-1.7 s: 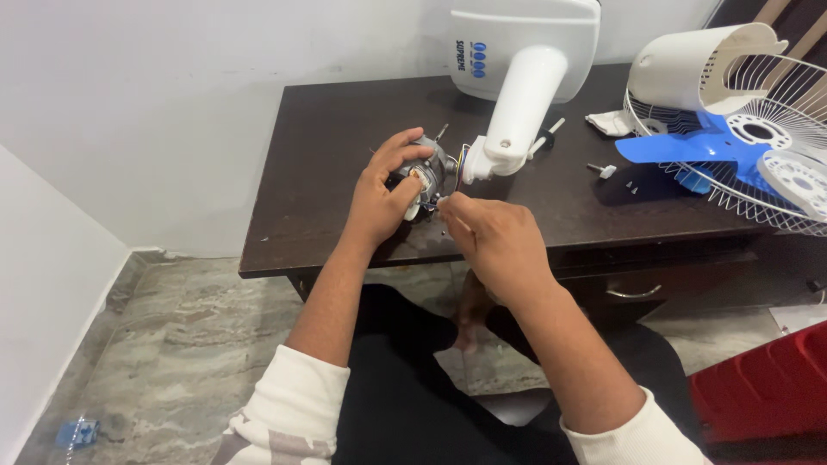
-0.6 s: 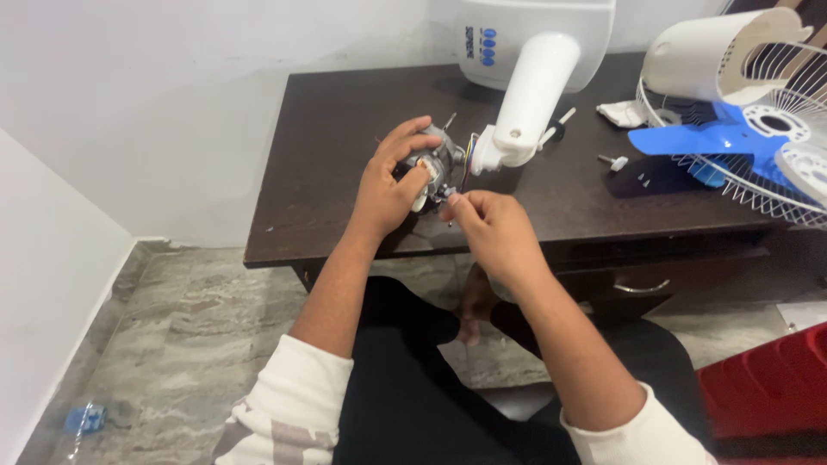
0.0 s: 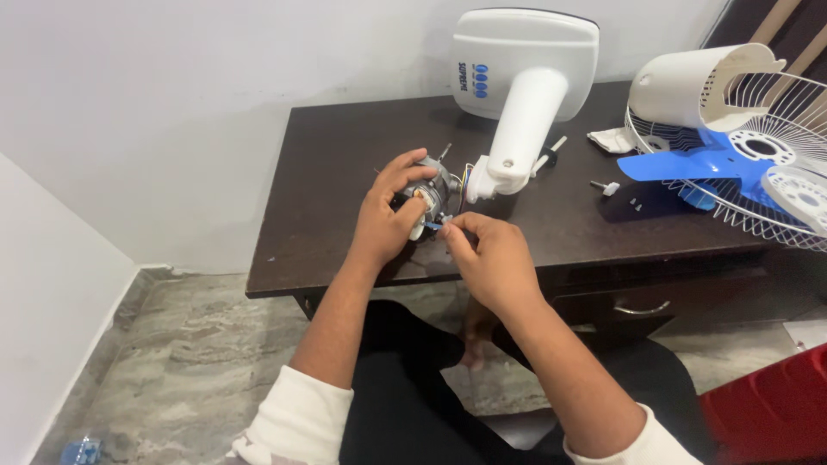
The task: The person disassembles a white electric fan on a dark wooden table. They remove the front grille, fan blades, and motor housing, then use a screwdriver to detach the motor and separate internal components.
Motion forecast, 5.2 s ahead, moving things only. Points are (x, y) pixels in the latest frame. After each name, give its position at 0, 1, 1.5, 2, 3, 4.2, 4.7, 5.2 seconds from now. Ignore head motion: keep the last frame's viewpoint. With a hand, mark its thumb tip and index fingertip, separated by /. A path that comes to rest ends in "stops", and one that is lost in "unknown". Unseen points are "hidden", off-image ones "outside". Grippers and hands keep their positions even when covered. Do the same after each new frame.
right hand: (446, 229)/(445, 231) (447, 232)/(434, 248) (433, 237)/(428, 224) (436, 233)/(439, 225) (441, 238)/(435, 220) (416, 230)/(422, 228) (419, 235)/(423, 225) (423, 228)/(421, 216)

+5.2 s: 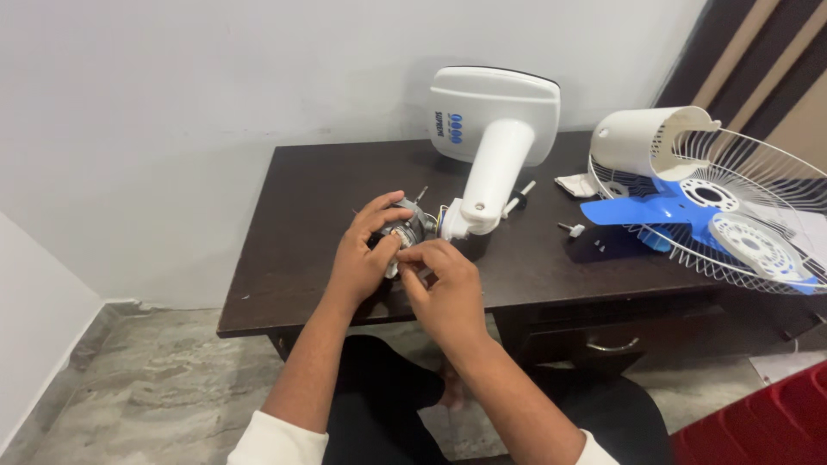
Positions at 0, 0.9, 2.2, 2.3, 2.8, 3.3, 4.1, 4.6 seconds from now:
right hand: (402, 266)/(401, 255) (621, 257)/(624, 255) (618, 255)/(619, 258) (618, 257)/(618, 257) stops

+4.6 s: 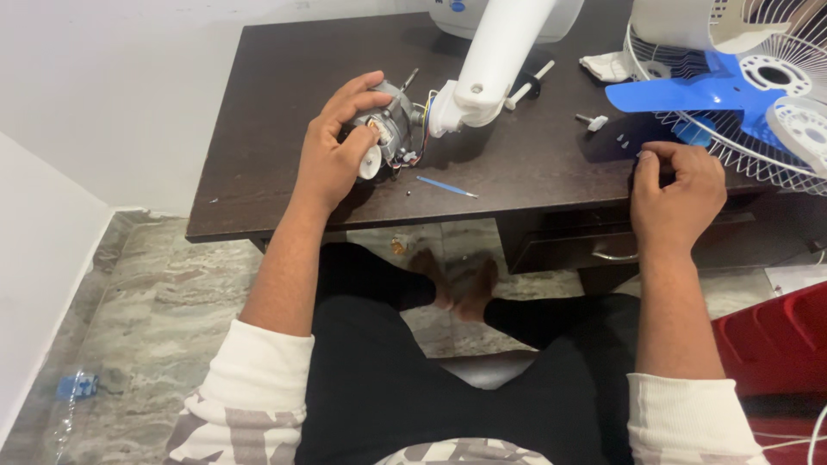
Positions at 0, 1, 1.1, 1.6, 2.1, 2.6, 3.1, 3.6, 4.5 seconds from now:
right hand: (649, 160)/(647, 159) (651, 158)/(648, 156) (669, 164)/(666, 157) (461, 311)/(464, 307) (515, 283)/(523, 277) (525, 253)/(526, 250) (525, 301)/(529, 291) (505, 322)/(525, 333) (672, 152)/(680, 135)

